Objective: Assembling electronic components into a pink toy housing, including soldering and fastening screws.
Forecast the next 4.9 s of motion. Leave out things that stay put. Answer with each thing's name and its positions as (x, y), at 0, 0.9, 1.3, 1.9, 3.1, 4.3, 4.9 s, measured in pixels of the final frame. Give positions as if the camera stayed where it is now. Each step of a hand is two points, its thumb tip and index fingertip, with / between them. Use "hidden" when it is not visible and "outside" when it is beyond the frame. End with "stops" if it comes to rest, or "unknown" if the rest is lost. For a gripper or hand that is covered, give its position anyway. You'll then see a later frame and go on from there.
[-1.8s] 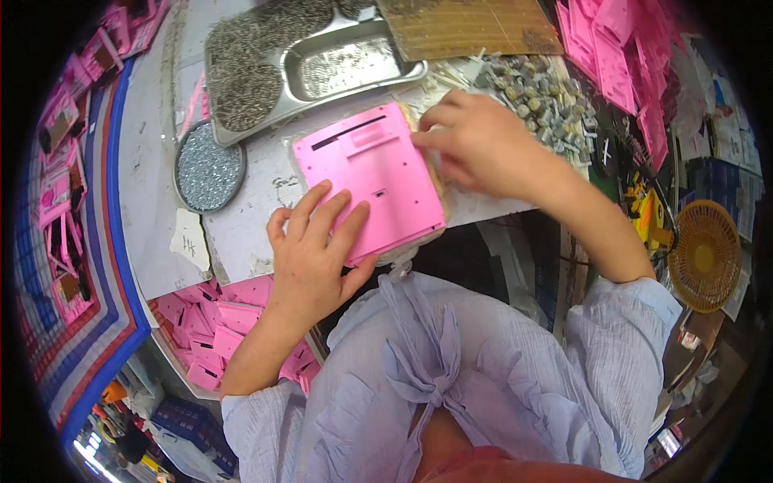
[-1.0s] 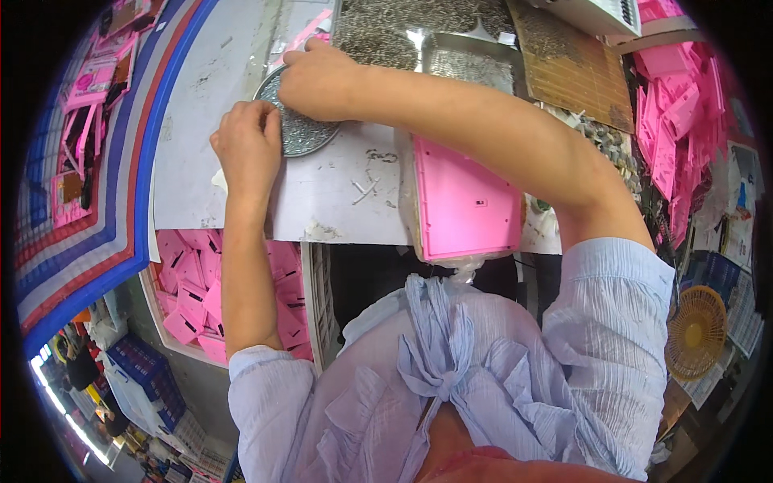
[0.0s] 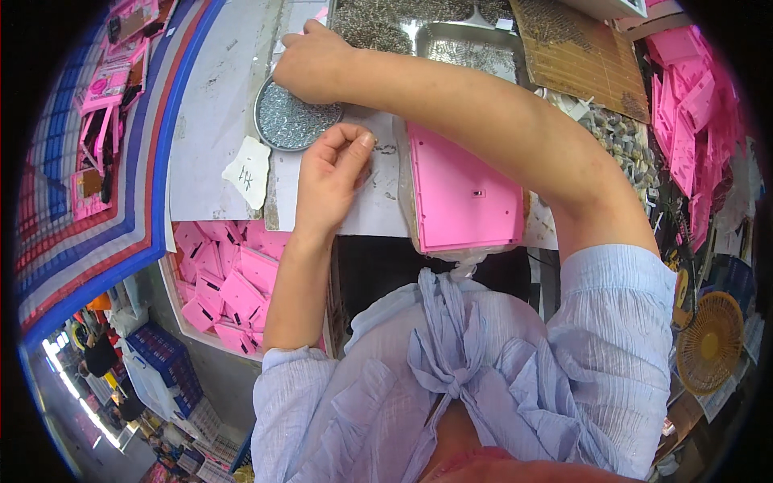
left hand: (370, 138)/(373, 140) (400, 143)/(395, 141) (407, 155)/(405, 155) (454, 220)/(459, 231) (295, 104)/(291, 100) (439, 178)/(450, 151) (298, 100)/(289, 105)
right hand: (303, 83)/(300, 82) (513, 121)/(513, 108) (513, 125)/(501, 107) (470, 226)/(480, 214) (513, 183)/(514, 172) (571, 98)/(574, 76) outside

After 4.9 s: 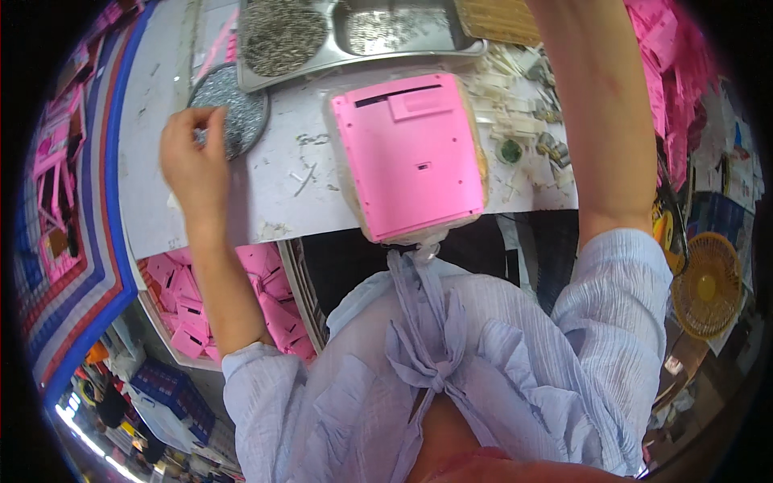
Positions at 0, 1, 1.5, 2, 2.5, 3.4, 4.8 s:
gray electric screwdriver: hidden (684, 248) (663, 238) (619, 283) (605, 263) (587, 26) outside
left hand: (220, 111)/(213, 119) (437, 218)/(429, 204) (441, 223)/(429, 209) (427, 203)/(416, 198) (427, 203)/(416, 197) (433, 204)/(421, 199) (333, 182)/(315, 187)

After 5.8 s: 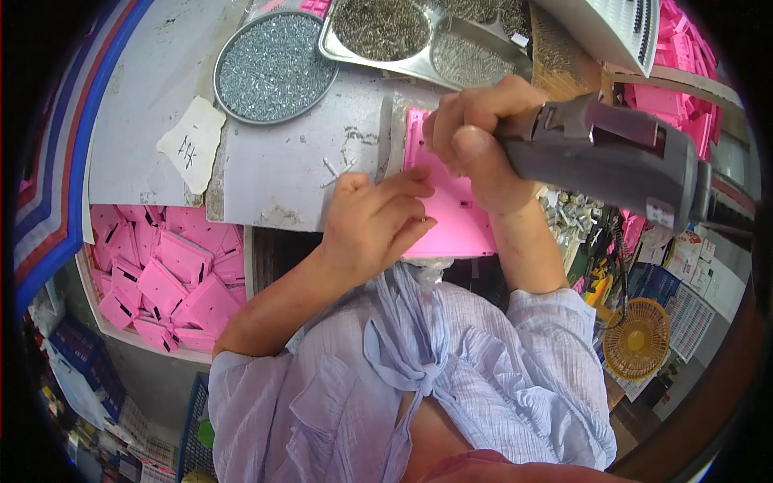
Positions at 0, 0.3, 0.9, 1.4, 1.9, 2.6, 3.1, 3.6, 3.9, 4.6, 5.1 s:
pink toy housing with closed back: (452, 199) (452, 199) (452, 199) (452, 199) (452, 199) (452, 199) (452, 199) (451, 188) (171, 286) hidden hidden
gray electric screwdriver: (598, 155) (645, 244) (600, 251) (608, 272) (605, 316) (657, 267) (626, 206) (649, 277) (607, 205) (656, 164) (619, 94)
left hand: (423, 221)/(414, 213) (414, 207)/(415, 199) (275, 81)/(271, 73) (387, 221)/(383, 210) (396, 254)/(411, 237) (448, 217)/(467, 192) (441, 218)/(461, 194) (427, 155)/(427, 121) (172, 304)/(175, 301) unknown
right hand: (437, 132)/(463, 128) (605, 285)/(565, 218) (443, 276)/(457, 242) (475, 314)/(471, 266) (491, 356)/(491, 309) (618, 248)/(617, 225) (589, 192)/(585, 181) (624, 281)/(625, 247) (653, 218)/(650, 185) (649, 180)/(669, 162) (629, 224)/(661, 193)

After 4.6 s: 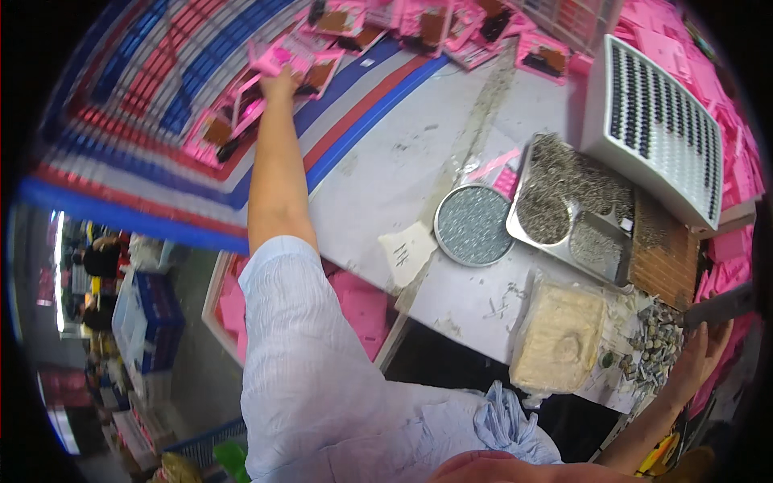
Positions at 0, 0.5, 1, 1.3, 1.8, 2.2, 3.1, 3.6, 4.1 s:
gray electric screwdriver: (717, 310) (693, 256) stops
open pink toy housing with circuit board: (278, 60) (336, 37) (552, 308) (558, 343) (554, 331) stops
left hand: (286, 66)/(276, 69) (339, 62)/(334, 60) (507, 362)/(528, 357) (528, 397)/(545, 394) (528, 386)/(543, 380) (529, 388)/(546, 383) (527, 389)/(545, 381) (527, 390)/(545, 382) (519, 388)/(533, 380)
right hand: (704, 326)/(723, 304) (672, 357)/(698, 330) (574, 321)/(559, 309) (577, 352)/(576, 351) (576, 337)/(584, 328) (567, 338)/(569, 326) (568, 341)/(569, 332) (573, 342)/(569, 332) (604, 341)/(600, 322)

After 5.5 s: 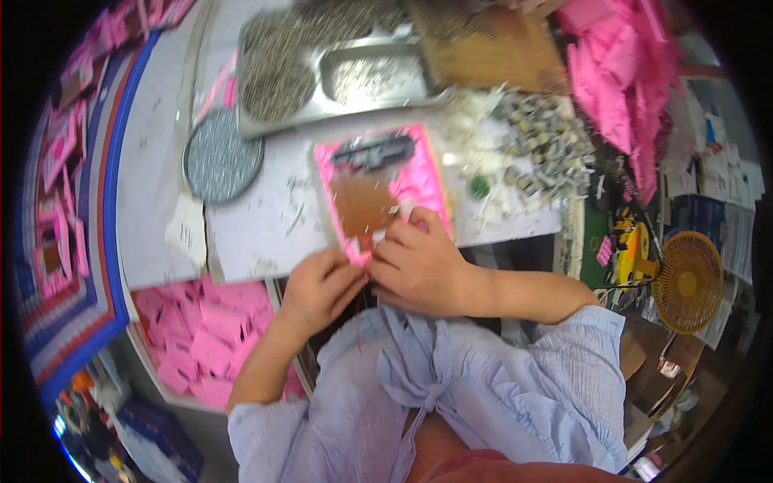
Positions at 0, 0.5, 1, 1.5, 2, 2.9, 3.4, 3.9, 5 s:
white plastic latch: hidden hidden hidden hidden hidden hidden hidden (450, 205) (497, 190)
small metal spring: hidden hidden hidden hidden hidden hidden (340, 69) (419, 204) (475, 174)
left hand: (361, 282)/(358, 271) (348, 283)/(347, 273) (352, 281)/(351, 271) (356, 282)/(356, 269) (356, 283)/(358, 268) (377, 85)/(379, 78) (362, 74)/(361, 66) (404, 213)/(410, 201) (364, 283)/(362, 272)
right hand: (383, 284)/(386, 269) outside outside (439, 233)/(437, 218) (425, 243)/(419, 227) (503, 171)/(496, 161) (515, 153)/(520, 152) (477, 210)/(479, 200) (507, 204)/(485, 174)

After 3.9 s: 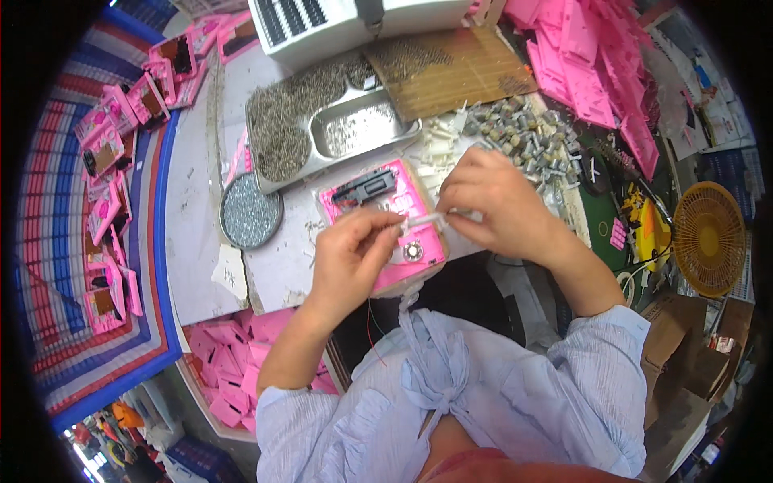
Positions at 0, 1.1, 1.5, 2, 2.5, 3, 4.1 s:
white plastic latch: (426, 220) (462, 198) (467, 189) (453, 190) (456, 190) (453, 188) (411, 225)
small metal spring: (405, 225) (439, 190) (439, 180) (427, 192) (430, 190) (428, 188) (396, 225)
left hand: (393, 233)/(397, 224) (382, 303)/(378, 294) (368, 301)/(368, 291) (390, 240)/(388, 230) (411, 242)/(415, 221) (414, 244)/(419, 227) (385, 218)/(375, 216)
right hand: (451, 219)/(450, 209) (473, 206)/(450, 187) (474, 199)/(460, 180) (461, 203)/(457, 184) (467, 204)/(462, 184) (464, 204)/(459, 182) (439, 240)/(423, 221)

